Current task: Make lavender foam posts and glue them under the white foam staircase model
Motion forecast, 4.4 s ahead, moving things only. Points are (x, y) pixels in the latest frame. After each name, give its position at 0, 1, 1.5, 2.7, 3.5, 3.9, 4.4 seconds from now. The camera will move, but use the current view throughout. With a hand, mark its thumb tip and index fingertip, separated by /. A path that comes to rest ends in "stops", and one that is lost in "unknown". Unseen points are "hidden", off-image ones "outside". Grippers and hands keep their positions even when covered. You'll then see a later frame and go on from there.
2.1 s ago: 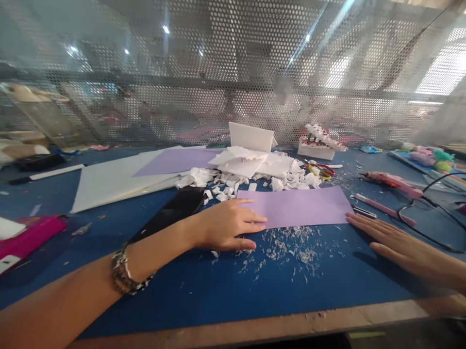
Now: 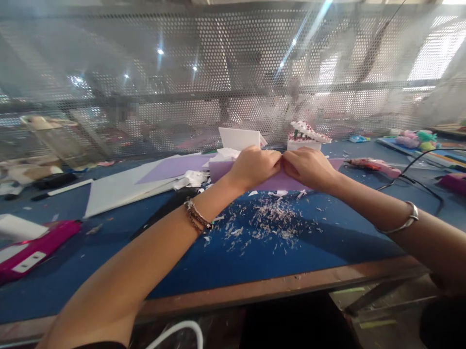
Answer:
folded lavender sheet: (280, 175) (262, 157) (269, 161) (280, 179) (288, 214) stops
left hand: (280, 163)/(272, 166) (266, 128)/(265, 131) (251, 133)/(247, 135) (273, 154)/(268, 158) (278, 236)/(270, 213) (251, 237)/(246, 220) (245, 225)/(241, 225)
right hand: (284, 164)/(288, 167) (282, 132)/(287, 142) (278, 130)/(293, 139) (298, 151)/(303, 157) (311, 218)/(303, 210) (289, 226)/(283, 210) (268, 223)/(273, 219)

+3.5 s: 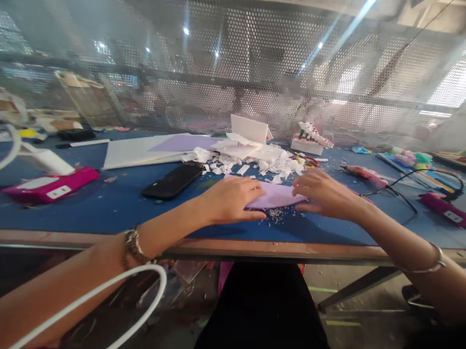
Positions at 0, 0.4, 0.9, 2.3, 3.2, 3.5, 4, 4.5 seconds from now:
left hand: (264, 208)/(262, 192) (242, 208)/(240, 197) (239, 198)/(235, 200) (249, 250)/(264, 213) (235, 248)/(249, 211) (210, 245)/(228, 211) (233, 232)/(239, 205) (249, 254)/(259, 211)
right hand: (295, 200)/(291, 194) (276, 206)/(274, 194) (259, 201)/(264, 199) (261, 198)/(263, 200) (261, 197)/(263, 199) (260, 197)/(264, 200) (259, 199)/(264, 200) (270, 255)/(260, 209)

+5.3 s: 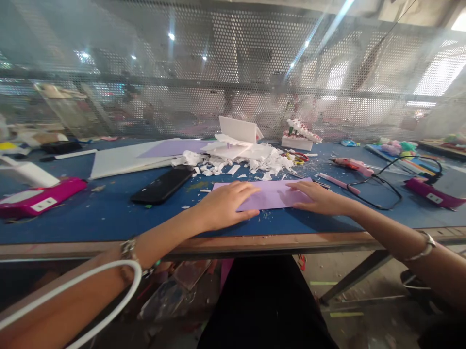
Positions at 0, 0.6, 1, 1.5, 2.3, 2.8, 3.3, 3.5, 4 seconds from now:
left hand: (260, 213)/(260, 192) (269, 202)/(254, 204) (266, 202)/(270, 191) (266, 221)/(281, 211) (258, 226)/(276, 212) (217, 232)/(238, 213) (194, 226)/(210, 219) (226, 189)/(226, 200) (260, 182)/(253, 194)
right hand: (293, 206)/(286, 188) (287, 196)/(292, 199) (285, 198)/(292, 199) (286, 197)/(292, 197) (306, 238)/(288, 205) (327, 233)/(311, 204) (320, 219)/(308, 206) (280, 210)/(270, 197) (266, 199)/(270, 203)

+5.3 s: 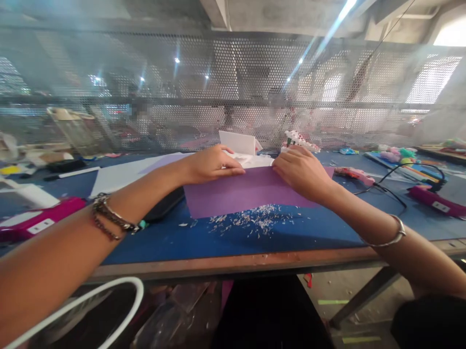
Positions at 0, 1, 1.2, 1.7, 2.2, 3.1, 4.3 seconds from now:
folded lavender sheet: (258, 189) (258, 194) (259, 195) (266, 195) (262, 189) (250, 200) (253, 201)
left hand: (243, 171)/(237, 179) (243, 169)/(238, 174) (232, 171)/(226, 178) (192, 176)/(182, 182) (251, 180)/(243, 179) (241, 180)/(233, 188) (241, 173)/(236, 180)
right hand: (274, 170)/(274, 172) (264, 170)/(271, 179) (267, 170)/(273, 179) (278, 169)/(283, 179) (278, 169)/(280, 176) (314, 169)/(315, 177) (270, 175)/(276, 182)

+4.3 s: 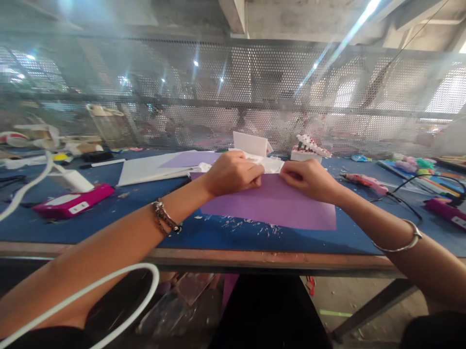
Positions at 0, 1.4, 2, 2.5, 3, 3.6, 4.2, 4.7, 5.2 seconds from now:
folded lavender sheet: (266, 199) (287, 145) (284, 157) (292, 192) (261, 202) (275, 221) (276, 237) (268, 237) (265, 237)
left hand: (256, 171)/(250, 177) (266, 141)/(272, 141) (276, 168)/(281, 185) (280, 183)/(283, 188) (257, 150)/(247, 119) (283, 142)/(273, 155) (287, 157)/(278, 170) (285, 157)/(275, 170) (282, 156)/(271, 166)
right hand: (284, 175)/(289, 182) (325, 97)/(315, 88) (333, 74)/(319, 54) (286, 131)/(289, 133) (293, 139)/(294, 144) (296, 155)/(297, 156) (290, 162)/(290, 170) (290, 162)/(288, 171) (287, 165)/(287, 176)

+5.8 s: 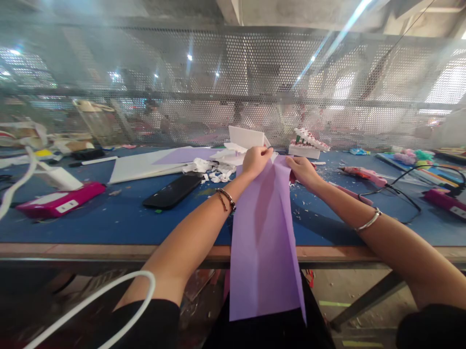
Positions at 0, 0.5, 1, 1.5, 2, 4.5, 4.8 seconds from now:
folded lavender sheet: (264, 231) (267, 230) (275, 215) (269, 225) (272, 225) (284, 165) (286, 166)
left hand: (273, 148)/(264, 160) (273, 148)/(266, 161) (255, 136)/(251, 150) (273, 145)/(266, 153) (278, 143)/(272, 152) (270, 135)/(270, 143) (273, 135)/(274, 143)
right hand: (285, 159)/(288, 172) (279, 167)/(281, 176) (282, 164)/(288, 173) (265, 170)/(269, 179) (262, 185)/(267, 167) unknown

